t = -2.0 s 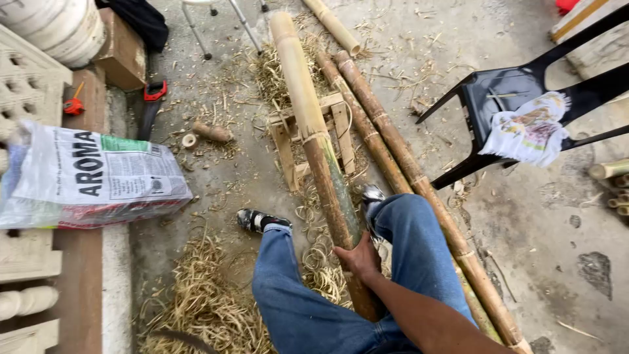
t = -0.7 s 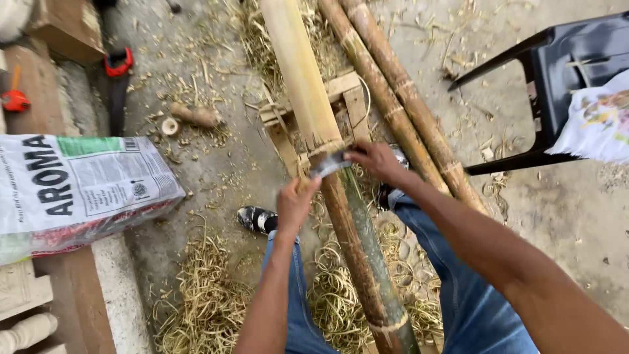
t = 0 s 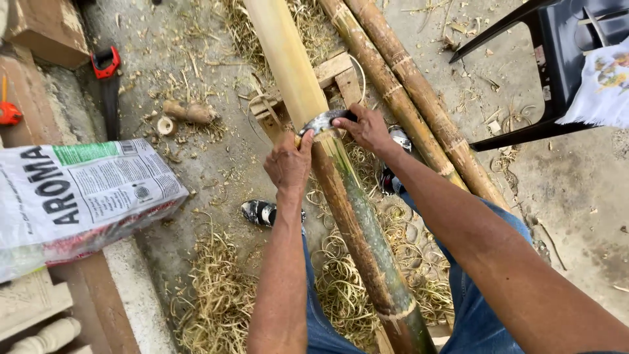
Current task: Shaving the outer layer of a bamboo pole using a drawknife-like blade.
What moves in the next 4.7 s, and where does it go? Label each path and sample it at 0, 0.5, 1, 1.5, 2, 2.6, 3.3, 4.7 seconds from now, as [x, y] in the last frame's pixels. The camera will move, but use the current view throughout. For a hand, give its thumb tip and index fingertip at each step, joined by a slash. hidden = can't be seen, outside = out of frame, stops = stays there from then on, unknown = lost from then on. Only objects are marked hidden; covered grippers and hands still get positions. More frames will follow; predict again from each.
curved knife with wooden handle: [319, 123] [331, 154] [309, 100] [335, 155] [343, 195] [321, 122] [373, 248] [372, 242]
left hand: [310, 133]/[298, 149] [324, 167]/[310, 178] [301, 114]/[289, 125] [326, 171]/[312, 179] [334, 204]/[324, 212] [313, 136]/[297, 147] [366, 261]/[353, 266] [365, 250]/[349, 255]
right hand: [333, 124]/[349, 123] [348, 155]/[356, 148] [326, 101]/[340, 100] [351, 155]/[364, 153] [363, 192]/[371, 193] [336, 124]/[347, 124] [393, 249]/[406, 250] [389, 240]/[401, 238]

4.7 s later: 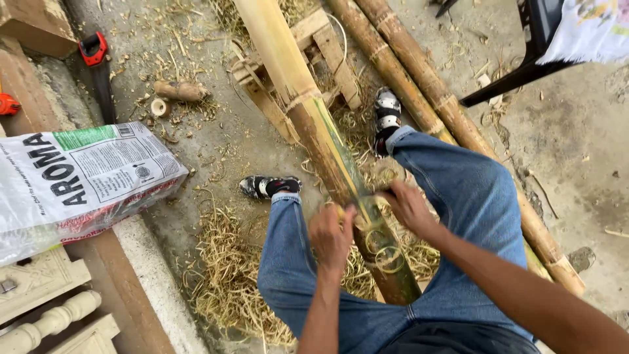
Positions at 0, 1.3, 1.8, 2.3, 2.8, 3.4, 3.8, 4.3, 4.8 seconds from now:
curved knife with wooden handle: [362, 202] [324, 133] [358, 222] [280, 66] [315, 122] [341, 190] [279, 59] [299, 101] [343, 186]
left hand: [354, 209]/[339, 215] [314, 145]/[301, 152] [346, 227]/[336, 231] [272, 79]/[264, 93] [306, 134]/[297, 142] [332, 198]/[322, 200] [271, 72]/[264, 80] [293, 113]/[282, 119] [335, 198]/[324, 200]
right hand: [378, 199]/[390, 196] [337, 131]/[352, 129] [374, 221]/[387, 221] [297, 63]/[310, 59] [330, 119]/[343, 118] [358, 182]/[369, 182] [295, 54]/[308, 50] [312, 100]/[329, 94] [359, 183]/[376, 181]

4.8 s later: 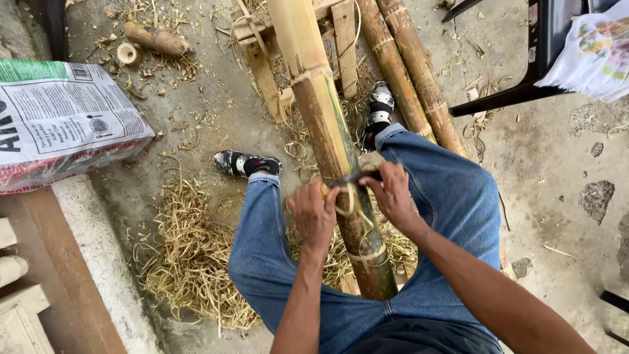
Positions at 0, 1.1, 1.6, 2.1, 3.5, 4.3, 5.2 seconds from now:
curved knife with wooden handle: [345, 180] [305, 58] [321, 105] [330, 156] [296, 33] [308, 82] [324, 143]
left hand: [337, 191]/[323, 191] [294, 70]/[280, 76] [312, 124]/[298, 130] [323, 163]/[311, 168] [287, 49]/[276, 49] [300, 94]/[284, 93] [312, 158]/[304, 157]
right hand: [363, 180]/[378, 179] [322, 59]/[341, 57] [337, 109]/[352, 109] [348, 150]/[356, 152] [314, 28]/[330, 30] [322, 80]/[345, 77] [341, 143]/[357, 142]

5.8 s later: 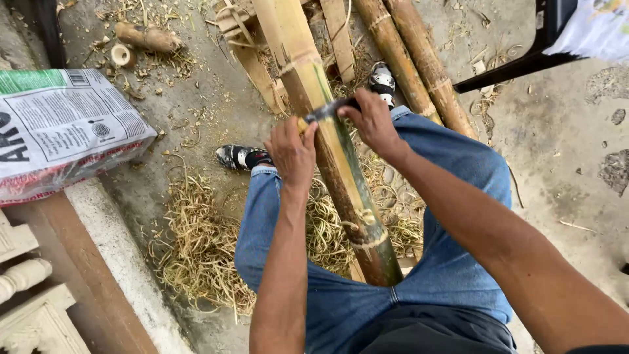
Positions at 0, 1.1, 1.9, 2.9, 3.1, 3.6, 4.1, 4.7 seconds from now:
curved knife with wooden handle: [323, 112] [281, 18] [319, 107] [282, 36] [283, 25] [317, 119] [341, 224] [275, 181]
thick partly shaved bamboo pole: [307, 83] [307, 83] [307, 83] [307, 83] [307, 83] [307, 83] [307, 83] [295, 61]
left hand: [316, 124]/[299, 123] [276, 33]/[265, 41] [311, 121]/[298, 121] [278, 53]/[267, 61] [275, 41]/[264, 49] [308, 131]/[293, 129] [329, 232]/[322, 232] [291, 196]/[313, 192]
right hand: [339, 110]/[358, 108] [300, 16]/[312, 5] [333, 106]/[352, 101] [301, 33]/[315, 31] [299, 20]/[318, 14] [331, 118]/[347, 114] [362, 199]/[375, 199] [315, 167]/[350, 145]

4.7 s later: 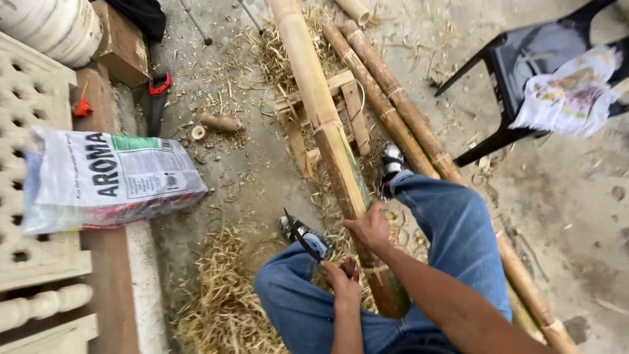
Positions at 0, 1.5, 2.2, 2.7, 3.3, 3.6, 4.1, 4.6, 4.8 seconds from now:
curved knife with wooden handle: [309, 247] [270, 201] [256, 188] [272, 190] [315, 152] [306, 120] [322, 155] [371, 244] [363, 266]
thick partly shaved bamboo pole: [331, 138] [330, 144] [330, 140] [321, 147] stops
left hand: [322, 262]/[344, 260] [278, 233]/[292, 236] [267, 223]/[278, 231] [270, 224]/[276, 236] [309, 161]/[298, 171] [299, 130]/[285, 140] [316, 163]/[301, 171] [366, 255]/[353, 255] [355, 274]/[343, 266]
right hand: [344, 223]/[376, 206] [342, 233]/[377, 209] [345, 231]/[371, 213] [419, 171]/[417, 173] [331, 148]/[335, 150] [320, 120]/[324, 122] [336, 157]/[343, 157] [388, 245]/[393, 245] [380, 263]/[388, 262]

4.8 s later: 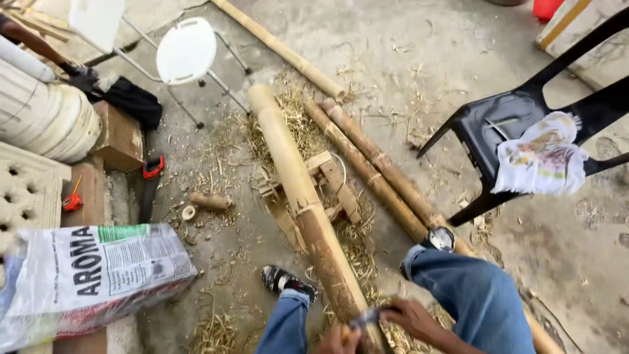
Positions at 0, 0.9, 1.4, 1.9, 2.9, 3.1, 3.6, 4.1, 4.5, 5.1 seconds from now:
curved knife with wooden handle: [365, 318] [285, 163] [295, 193] [319, 237] [326, 241] [323, 230] [308, 194] [295, 167] [290, 165] [298, 187]
left hand: [357, 328]/[343, 320] [278, 176]/[268, 180] [285, 198]/[273, 203] [315, 246]/[302, 247] [320, 253]/[309, 254] [316, 239]/[304, 238] [300, 200]/[290, 204] [288, 178]/[280, 183] [283, 171]/[274, 180] [290, 194]/[278, 200]
right hand: [382, 313]/[391, 309] [298, 164]/[307, 164] [306, 188]/[316, 191] [337, 236]/[347, 235] [341, 239]/[352, 241] [338, 228]/[347, 232] [320, 191]/[329, 192] [307, 168]/[315, 168] [302, 163]/[315, 163] [309, 187]/[325, 186]

